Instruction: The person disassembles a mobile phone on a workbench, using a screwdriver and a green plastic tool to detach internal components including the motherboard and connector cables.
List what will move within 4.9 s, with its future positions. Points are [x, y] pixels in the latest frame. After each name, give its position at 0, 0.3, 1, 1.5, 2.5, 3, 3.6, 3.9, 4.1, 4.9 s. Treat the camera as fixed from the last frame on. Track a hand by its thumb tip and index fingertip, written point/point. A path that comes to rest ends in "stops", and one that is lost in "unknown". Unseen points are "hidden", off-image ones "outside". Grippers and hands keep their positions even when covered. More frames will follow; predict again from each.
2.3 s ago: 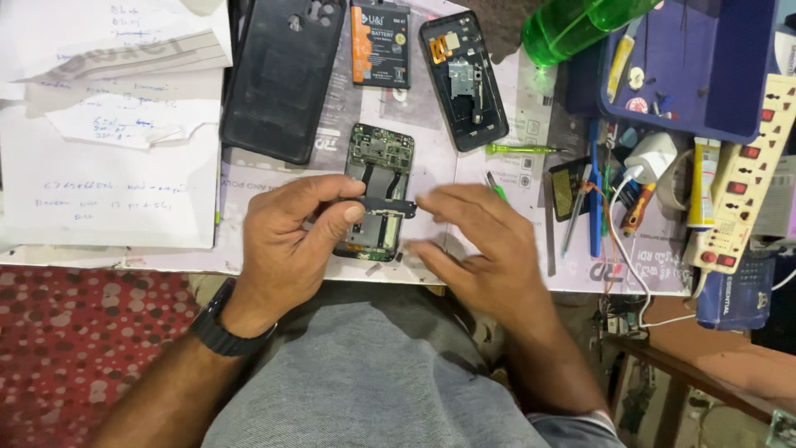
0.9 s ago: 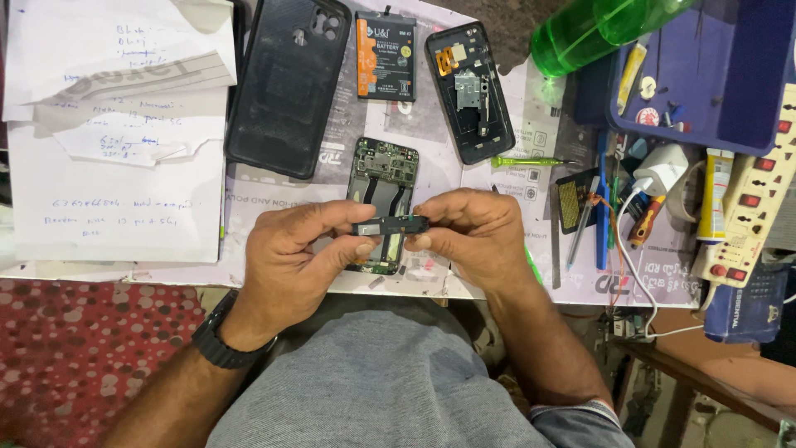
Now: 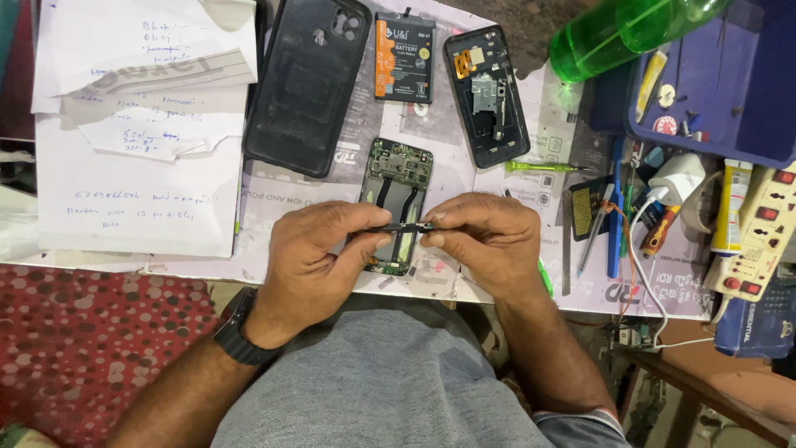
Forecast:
small black speaker module: [400, 228] [459, 199] [469, 218] stops
opened phone chassis with exposed motherboard: [393, 205] [393, 205] [393, 205] [393, 205] [413, 189] [424, 188] [428, 183] stops
left hand: [389, 238]/[385, 215] [374, 230]/[363, 195] [334, 211]/[340, 194] [348, 257]/[333, 197] [400, 214]/[397, 219] [391, 218]/[411, 202] [386, 212]/[405, 205] [387, 213]/[407, 201] [388, 214]/[408, 198] [389, 213]/[410, 185]
right hand: [438, 237]/[441, 219] [488, 216]/[496, 197] [468, 247]/[475, 243] [412, 271]/[418, 242] [437, 274]/[443, 232] [441, 267]/[426, 231] [429, 269]/[424, 223] [432, 272]/[425, 225] [433, 272]/[425, 227] [433, 274]/[427, 220]

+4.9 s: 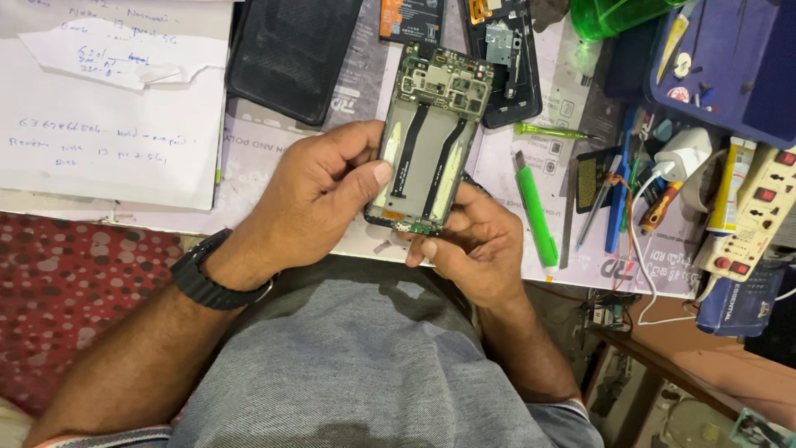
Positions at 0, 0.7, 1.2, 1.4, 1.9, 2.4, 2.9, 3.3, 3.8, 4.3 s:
opened phone chassis with exposed motherboard: [429, 141] [432, 147] [427, 147] [427, 143] [413, 159] [426, 176] [425, 177] [433, 178] [426, 223] [420, 223]
left hand: [387, 168]/[409, 141] [386, 169]/[409, 144] [391, 180]/[410, 149] [393, 185]/[407, 137] [393, 182]/[407, 128] [387, 178]/[417, 166] [386, 178]/[416, 166] [390, 200]/[420, 160] [451, 245]/[487, 150] [445, 250]/[475, 189]
right hand: [429, 240]/[424, 184] [431, 243]/[424, 188] [430, 240]/[421, 188] [427, 240]/[422, 184] [432, 230]/[445, 199] [462, 222]/[470, 197] [464, 227]/[468, 199] [473, 219]/[474, 194] [472, 212]/[466, 192] [462, 216]/[460, 190]

